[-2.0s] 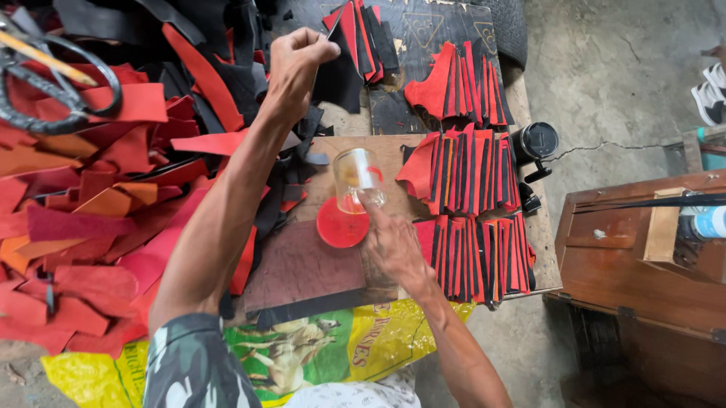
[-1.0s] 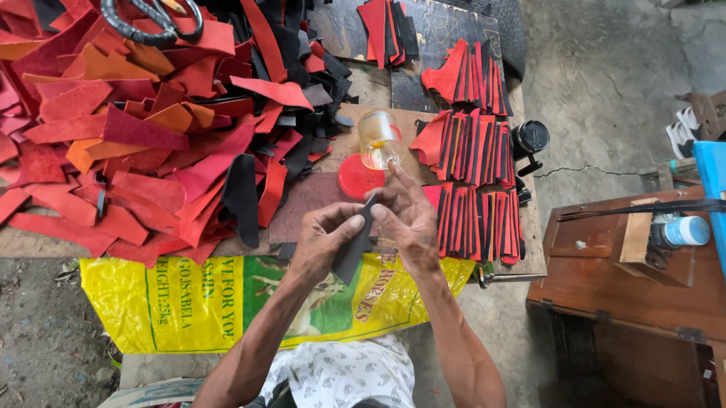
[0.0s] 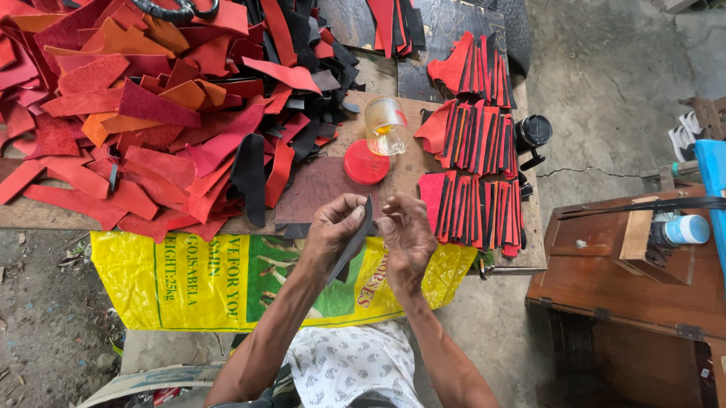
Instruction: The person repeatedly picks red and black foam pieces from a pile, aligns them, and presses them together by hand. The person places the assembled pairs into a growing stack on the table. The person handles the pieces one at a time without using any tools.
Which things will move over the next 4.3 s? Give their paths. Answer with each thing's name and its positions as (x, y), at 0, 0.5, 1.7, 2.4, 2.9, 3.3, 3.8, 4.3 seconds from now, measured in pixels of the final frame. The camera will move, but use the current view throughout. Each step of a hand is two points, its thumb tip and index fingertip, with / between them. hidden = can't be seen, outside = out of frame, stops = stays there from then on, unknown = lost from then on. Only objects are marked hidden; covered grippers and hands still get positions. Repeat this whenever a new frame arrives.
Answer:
black foam piece: (353, 240) (357, 241) (353, 235) (359, 238) (355, 226) stops
left hand: (362, 210)/(368, 208) (363, 208)/(375, 210) (357, 197)/(369, 199) (365, 202)/(376, 206) (358, 192)/(368, 195) (354, 188)/(365, 191) (362, 193)/(372, 196) (356, 189)/(367, 193)
right hand: (382, 219)/(397, 195) (376, 227)/(383, 200) (370, 237)/(372, 213) (384, 226)/(385, 196) (370, 242)/(373, 206) (370, 245)/(373, 209) (382, 233)/(383, 199) (371, 244)/(372, 212)

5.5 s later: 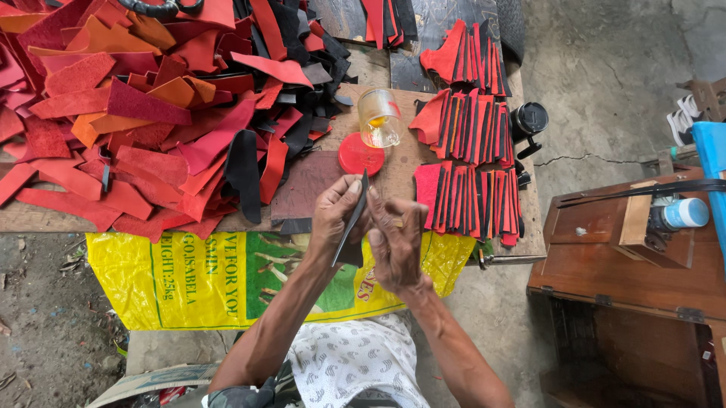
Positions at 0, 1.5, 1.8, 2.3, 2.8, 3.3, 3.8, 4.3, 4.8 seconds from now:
black foam piece: (354, 219) (335, 191) (350, 190) (355, 191) (346, 183) stops
left hand: (354, 184)/(366, 185) (329, 186)/(327, 152) (343, 195)/(339, 152) (350, 195)/(345, 153) (348, 189)/(333, 143) (353, 198)/(332, 143) (349, 192)/(323, 139) stops
right hand: (371, 230)/(371, 191) (363, 217)/(361, 186) (360, 216)/(362, 175) (363, 215)/(363, 177) (357, 225)/(363, 191) (357, 225)/(368, 194) (361, 223)/(373, 202) stops

